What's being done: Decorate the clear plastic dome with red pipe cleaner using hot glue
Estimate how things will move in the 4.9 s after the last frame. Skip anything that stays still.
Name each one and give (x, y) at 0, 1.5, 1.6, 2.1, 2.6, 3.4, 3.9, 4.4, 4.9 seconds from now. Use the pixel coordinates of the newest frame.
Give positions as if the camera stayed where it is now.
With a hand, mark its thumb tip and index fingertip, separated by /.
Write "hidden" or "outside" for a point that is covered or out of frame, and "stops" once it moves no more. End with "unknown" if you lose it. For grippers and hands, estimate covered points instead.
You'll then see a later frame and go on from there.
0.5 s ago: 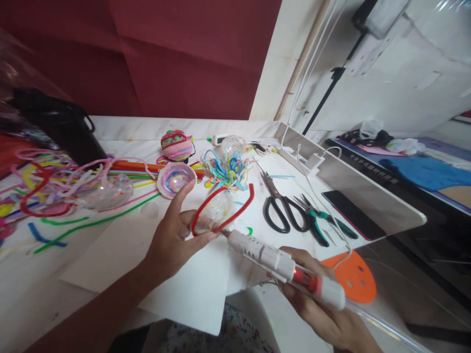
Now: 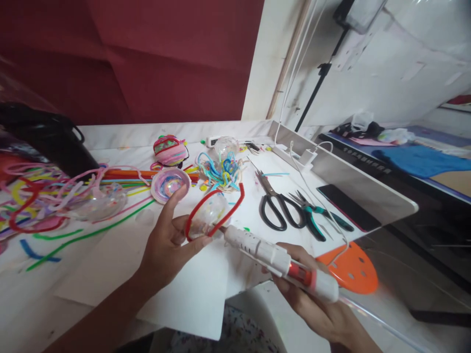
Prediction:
clear plastic dome with red pipe cleaner: (208, 214) (212, 218) (214, 218) (213, 218) (212, 220) (214, 224) (214, 225) (212, 222) (206, 223)
white hot glue gun: (277, 261) (289, 243) (291, 241) (307, 239) (280, 200) (283, 205) stops
left hand: (212, 234)/(181, 187) (214, 231)/(182, 188) (214, 230)/(183, 188) (218, 233)/(191, 189) (219, 233)/(189, 192) (218, 238)/(189, 195) (218, 239)/(191, 196) (217, 237)/(191, 195) (212, 237)/(205, 206)
right hand: (277, 277)/(266, 255) (285, 263)/(268, 252) (288, 264)/(269, 256) (294, 256)/(282, 234) (288, 212)/(282, 199) (222, 218)/(228, 213) (217, 213)/(230, 226) (215, 209)/(229, 222) (214, 210)/(226, 224)

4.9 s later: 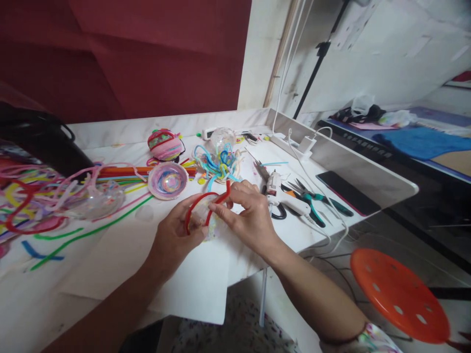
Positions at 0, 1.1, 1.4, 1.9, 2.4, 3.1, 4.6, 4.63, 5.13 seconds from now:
clear plastic dome with red pipe cleaner: (204, 215) (201, 216) (201, 216) (200, 215) (202, 216) (196, 215) (194, 210) stops
left hand: (211, 228)/(202, 198) (205, 218)/(195, 207) (204, 218)/(194, 207) (199, 215)/(197, 206) (204, 217)/(198, 207) (184, 208)/(187, 215) (174, 207)/(182, 205) stops
right hand: (211, 201)/(223, 215) (211, 205)/(227, 221) (212, 207)/(224, 221) (214, 205)/(228, 221) (214, 205)/(227, 221) (208, 204)/(219, 217) (206, 201)/(213, 208) (206, 201)/(213, 208) (206, 200)/(217, 209)

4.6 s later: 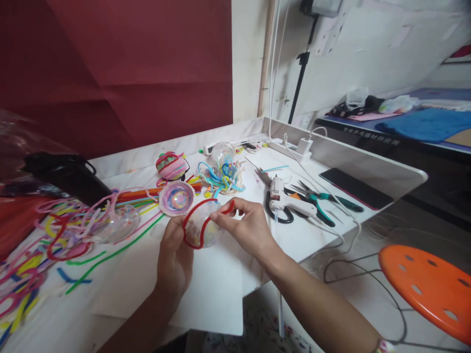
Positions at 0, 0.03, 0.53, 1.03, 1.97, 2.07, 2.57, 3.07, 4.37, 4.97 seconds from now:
clear plastic dome with red pipe cleaner: (202, 224) (203, 223) (204, 223) (203, 223) (213, 227) (215, 228) (217, 239) (217, 241) (217, 240) (210, 233)
right hand: (212, 214)/(219, 220) (212, 214)/(219, 220) (211, 213)/(223, 220) (215, 213)/(221, 220) (214, 225)/(219, 210) (215, 228)/(219, 211) (215, 239)/(215, 220) (215, 243)/(214, 215) (213, 236)/(224, 221) (216, 234)/(219, 223)

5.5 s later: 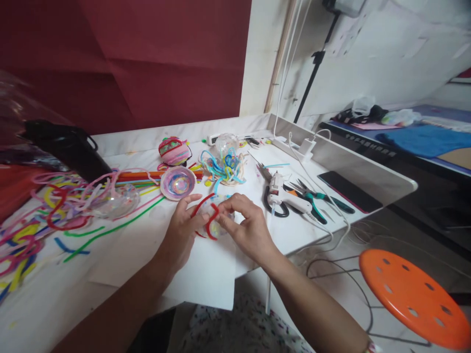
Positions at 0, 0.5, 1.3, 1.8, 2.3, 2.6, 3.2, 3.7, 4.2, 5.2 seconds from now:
clear plastic dome with red pipe cleaner: (210, 217) (211, 215) (193, 199) (201, 203) (215, 212) (219, 213) (221, 213) (223, 214) (225, 215) (219, 215)
left hand: (214, 213)/(201, 197) (201, 205)/(196, 199) (153, 196)/(171, 180) (165, 203)/(178, 183) unknown
right hand: (217, 214)/(217, 217) (220, 219)/(219, 210) (207, 222)/(228, 196) (207, 220)/(223, 201) (224, 213)/(229, 197) (227, 213)/(231, 201) (230, 215)/(231, 201) (222, 221)/(230, 204) (228, 223)/(234, 205) (235, 213)/(236, 200)

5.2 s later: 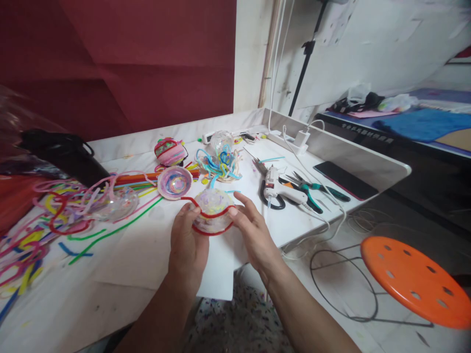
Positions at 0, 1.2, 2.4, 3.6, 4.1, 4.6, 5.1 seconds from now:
clear plastic dome with red pipe cleaner: (213, 211) (206, 220) (201, 222) (213, 232) (212, 237) (213, 237) (214, 233)
left hand: (205, 206)/(197, 207) (202, 212)/(191, 203) (187, 225)/(185, 209) (198, 222)/(199, 200) (193, 198)/(193, 184) (202, 207)/(205, 212) (203, 206)/(210, 187)
right hand: (228, 207)/(230, 195) (217, 226)/(207, 220) (213, 243)/(211, 217) (238, 229)/(223, 212) (239, 234)/(221, 215) (240, 234)/(222, 215) (237, 228)/(224, 212)

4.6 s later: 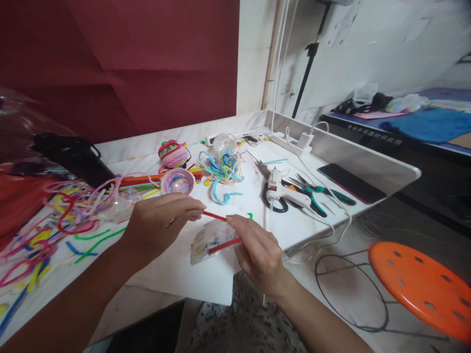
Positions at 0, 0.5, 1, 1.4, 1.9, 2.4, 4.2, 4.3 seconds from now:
clear plastic dome with red pipe cleaner: (214, 239) (216, 235) (220, 222) (219, 220) (219, 222) (218, 222) (217, 219) (222, 217)
left hand: (203, 209)/(207, 214) (204, 208)/(211, 190) (194, 237)/(199, 234) (186, 249)/(194, 263) (194, 259)/(191, 268) (194, 264)/(188, 282) unknown
right hand: (241, 236)/(223, 217) (239, 231)/(226, 215) (242, 222)/(229, 207) (242, 216)/(228, 203) (241, 218)/(228, 205) (241, 217)/(227, 205) (241, 213)/(228, 200) (247, 213)/(232, 199)

